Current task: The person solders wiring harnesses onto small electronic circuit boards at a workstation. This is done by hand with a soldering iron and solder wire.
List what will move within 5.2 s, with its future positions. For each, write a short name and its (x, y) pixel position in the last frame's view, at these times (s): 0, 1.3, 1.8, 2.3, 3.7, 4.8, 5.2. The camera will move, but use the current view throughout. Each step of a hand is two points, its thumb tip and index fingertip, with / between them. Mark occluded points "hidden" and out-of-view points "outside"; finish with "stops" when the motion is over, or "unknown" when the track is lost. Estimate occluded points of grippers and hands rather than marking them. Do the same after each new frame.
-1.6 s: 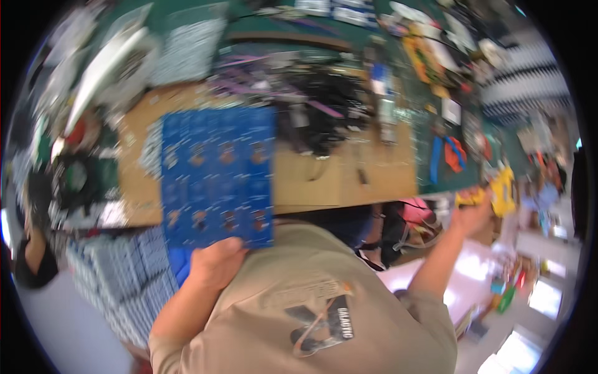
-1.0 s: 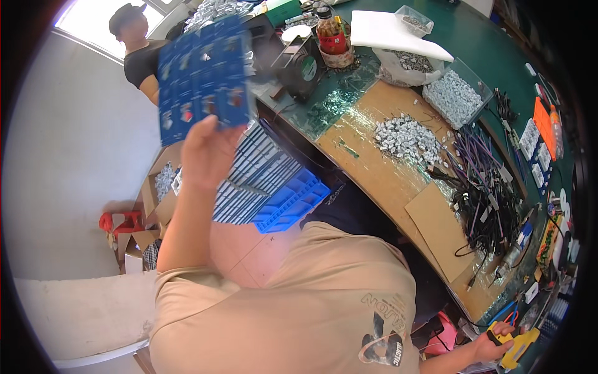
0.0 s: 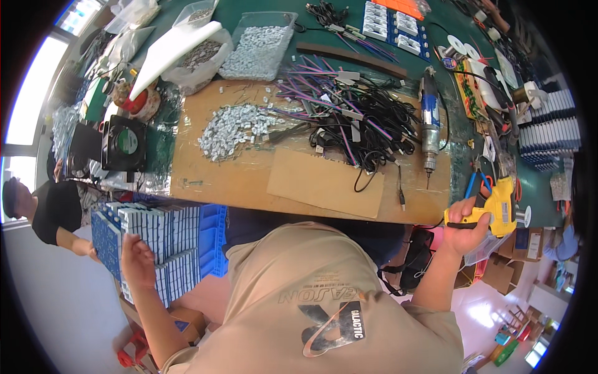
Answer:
blue plastic tray: (107, 243) (44, 149) (44, 149) (44, 149) hidden hidden hidden
yellow soldering gun: (497, 206) (482, 197) (485, 193) (475, 212) (363, 188) (383, 260) (383, 260)
circuit board with cable harness: hidden outside (253, 48) (315, 179) (311, 184) stops
left hand: (126, 237)/(136, 238) outside (233, 56)/(245, 37) (300, 205)/(318, 188) (288, 214)/(300, 191) stops
right hand: (490, 217)/(483, 187) (476, 207)/(465, 184) (478, 201)/(468, 178) (460, 232)/(451, 193) (342, 235)/(334, 181) (360, 279)/(365, 278) (360, 277)/(364, 277)

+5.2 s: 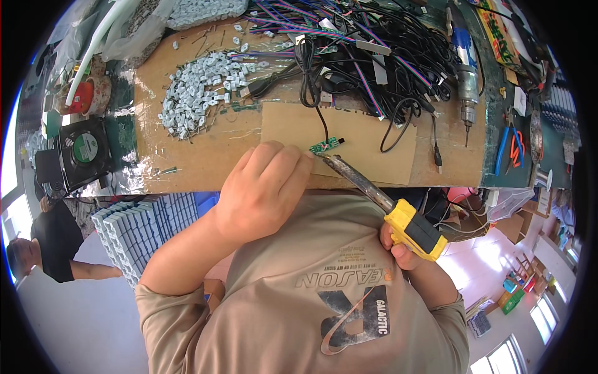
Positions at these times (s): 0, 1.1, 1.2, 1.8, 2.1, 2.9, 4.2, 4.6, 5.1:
yellow soldering gun: (411, 226) (549, 228) (549, 233) (523, 175) (500, 160) (502, 160) (484, 153) (496, 158) (498, 158)
circuit board with cable harness: (324, 146) (298, 144) (300, 143) (316, 147) (321, 149) (315, 154) (280, 146) (313, 147) (321, 147)
left hand: (294, 182)/(308, 155) (286, 176)/(305, 157) (285, 175)/(304, 156) (291, 179)/(307, 154) (292, 182)/(307, 157) (289, 183)/(305, 157) (277, 172)/(300, 156) (290, 167)/(304, 154) (299, 126)/(326, 107)
right hand: (386, 249)/(390, 244) (537, 213)/(539, 197) (539, 211)/(542, 200) (518, 199)/(500, 155) (497, 194)/(463, 137) (496, 189)/(464, 135) (464, 194)/(436, 137) (485, 187)/(459, 130) (488, 184)/(464, 131)

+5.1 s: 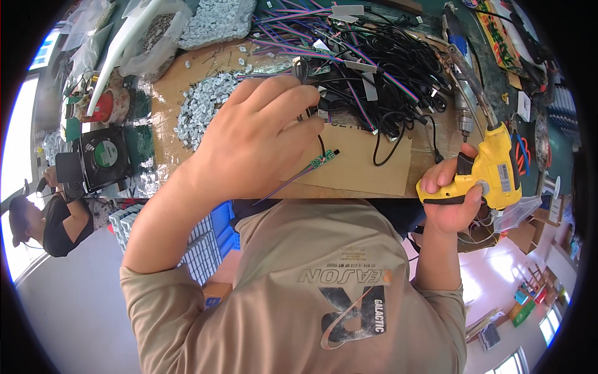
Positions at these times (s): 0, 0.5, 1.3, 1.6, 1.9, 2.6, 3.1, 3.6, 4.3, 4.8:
yellow soldering gun: (495, 166) (489, 165) (514, 193) (515, 195) (511, 189) (514, 188) (513, 189) (512, 188) (520, 196) (465, 208)
circuit board with cable harness: (322, 159) (318, 155) hidden hidden outside outside (327, 35) (327, 35) hidden hidden
circuit board with cable harness: hidden hidden hidden hidden hidden hidden outside outside hidden (315, 142)
right hand: (484, 193)/(462, 141) (476, 194)/(452, 141) (504, 211)/(495, 167) (504, 211)/(496, 168) (501, 206)/(493, 164) (506, 204)/(497, 163) (505, 203)/(497, 166) (503, 203)/(494, 165) (509, 211)/(502, 169) (433, 252)/(426, 175)

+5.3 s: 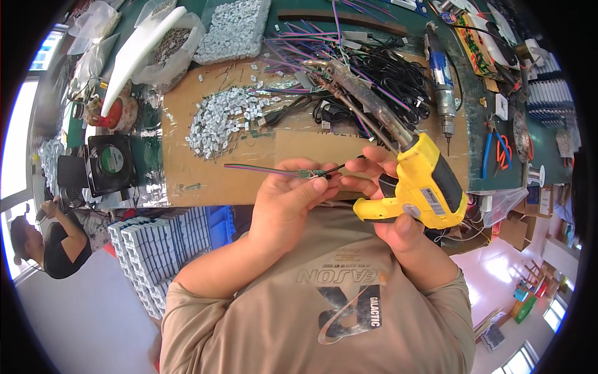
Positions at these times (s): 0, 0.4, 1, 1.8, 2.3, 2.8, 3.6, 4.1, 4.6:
yellow soldering gun: (425, 180) (423, 172) (426, 182) (435, 203) (470, 157) (385, 151) (414, 198) (409, 236) (408, 235)
circuit board with cable harness: (310, 174) (314, 182) (318, 171) (328, 163) (320, 167) (315, 168) stops
left hand: (319, 180)/(313, 163) (322, 191)/(314, 174) (320, 194)/(316, 176) (316, 171)/(322, 160) (304, 174)/(309, 163) (298, 184)/(302, 173) (290, 201)/(300, 179) (291, 200)/(301, 180) (293, 182)/(297, 174)
right hand: (404, 226)/(379, 152) (405, 218)/(379, 139) (402, 236)/(383, 159) (401, 240)/(388, 152) (450, 196)/(433, 131) (375, 196)/(343, 141) (394, 246)/(371, 200) (390, 261)/(394, 255) (389, 261)/(394, 254)

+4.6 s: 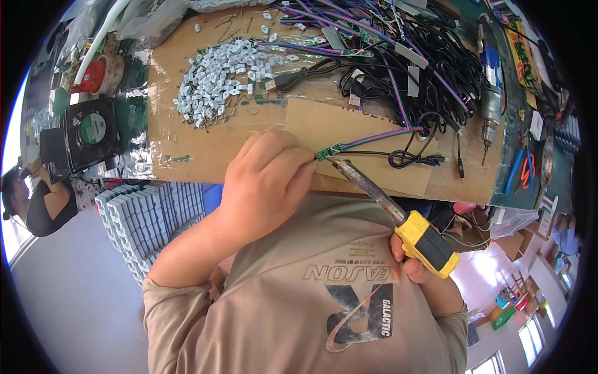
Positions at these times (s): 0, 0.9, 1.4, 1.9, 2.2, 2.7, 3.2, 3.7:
yellow soldering gun: (420, 239) (429, 230) (422, 234) (421, 230) (420, 230) (436, 220) (428, 234) (421, 232)
left hand: (304, 163)/(310, 155) (311, 160)/(314, 152) (311, 155)/(315, 147) (313, 154)/(314, 147) (314, 155)/(315, 148) (314, 155)/(316, 150) (317, 154)/(317, 146) (313, 151)/(316, 144)
right hand: (396, 265)/(401, 254) (402, 262)/(398, 242) (399, 262)/(398, 249) (397, 256)/(396, 246) (396, 255)/(395, 243) (405, 265)/(394, 202) (404, 265)/(401, 237) (386, 258)/(393, 254)

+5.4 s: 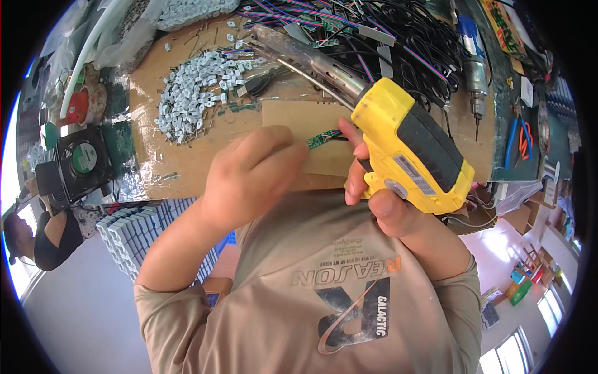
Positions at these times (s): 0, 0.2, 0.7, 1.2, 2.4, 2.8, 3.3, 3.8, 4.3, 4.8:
yellow soldering gun: (406, 145) (406, 144) (423, 159) (426, 228) (422, 223) (418, 220) (420, 225) (417, 224) (431, 226) (520, 215)
circuit board with cable harness: (322, 138) (321, 139) (320, 139) (323, 138) hidden (321, 138) (321, 138) (321, 138) (321, 138) (310, 140)
left hand: (289, 159)/(300, 147) (285, 164)/(302, 149) (282, 176)/(301, 148) (285, 174)/(303, 150) unknown
right hand: (376, 201)/(354, 140) (377, 203)/(355, 141) (390, 238)/(372, 162) (397, 255)/(395, 245) (395, 253)/(395, 246) (393, 251)/(394, 244) (392, 254)/(393, 247) (390, 254)/(393, 247) (409, 266)/(398, 210) (502, 237)/(500, 181)

